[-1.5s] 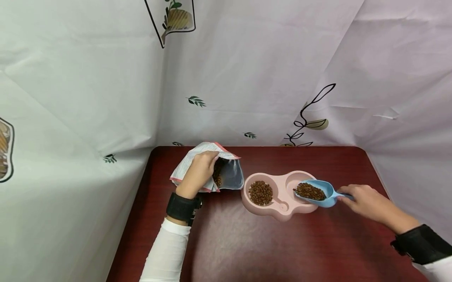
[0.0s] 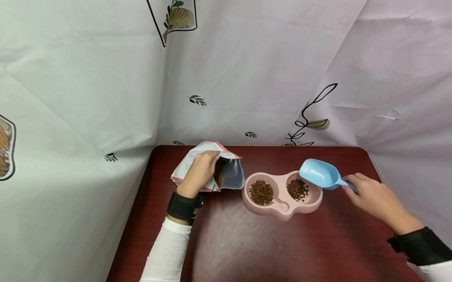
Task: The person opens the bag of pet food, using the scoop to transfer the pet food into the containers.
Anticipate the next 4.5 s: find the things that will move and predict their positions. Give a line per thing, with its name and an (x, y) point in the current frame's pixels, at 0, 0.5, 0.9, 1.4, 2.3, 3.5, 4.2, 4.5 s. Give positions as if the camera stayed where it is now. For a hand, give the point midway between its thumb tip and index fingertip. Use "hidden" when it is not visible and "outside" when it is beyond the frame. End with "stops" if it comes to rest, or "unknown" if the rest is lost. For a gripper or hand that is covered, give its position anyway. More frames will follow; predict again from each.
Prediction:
light blue plastic scoop: (323, 175) (332, 171) (339, 172) (343, 178) (342, 184) stops
red and white pet food bag: (209, 168) (209, 168) (210, 168) (209, 168) (209, 168) (209, 167) (212, 176) (213, 177)
right hand: (347, 187) (352, 188) (352, 191) (347, 195) (339, 200) (354, 209) (253, 181) (241, 179)

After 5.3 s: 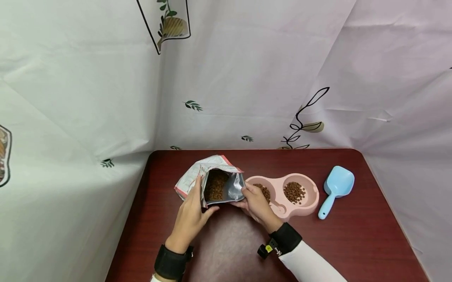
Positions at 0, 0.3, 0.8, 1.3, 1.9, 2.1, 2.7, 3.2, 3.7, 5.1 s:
red and white pet food bag: (210, 183) (211, 185) (210, 186) (210, 204) (212, 221) (215, 223) (243, 223) (248, 219) (247, 217) (247, 215)
left hand: (209, 194) (205, 195) (199, 198) (187, 207) (185, 207) (190, 206) (219, 195) (227, 189) (227, 188) (238, 186)
right hand: (239, 185) (243, 186) (235, 177) (230, 190) (242, 213) (246, 217) (274, 209) (281, 204) (282, 194) (283, 191)

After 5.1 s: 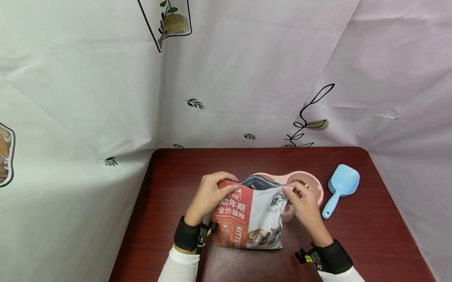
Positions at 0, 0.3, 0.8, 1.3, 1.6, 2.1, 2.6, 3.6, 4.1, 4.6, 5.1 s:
left hand: (240, 185) (243, 186) (242, 187) (241, 186) (240, 186) (241, 187) (241, 186) (241, 186) (247, 189) (251, 190) (251, 191)
right hand: (286, 191) (287, 191) (283, 188) (280, 190) (281, 191) (273, 192) (274, 194) (269, 193) (268, 193) (269, 195) (261, 193)

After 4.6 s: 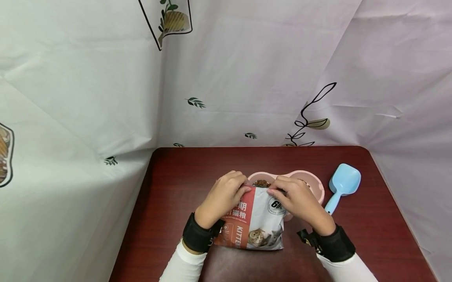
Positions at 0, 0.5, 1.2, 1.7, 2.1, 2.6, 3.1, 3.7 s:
red and white pet food bag: (249, 217) (249, 218) (249, 218) (249, 219) (249, 220) (250, 220) (251, 223) (254, 226)
left hand: (252, 189) (252, 190) (253, 191) (253, 192) (254, 193) (249, 197) (245, 199) (244, 207)
right hand: (270, 194) (262, 193) (258, 193) (259, 194) (261, 196) (272, 203) (273, 204) (285, 211)

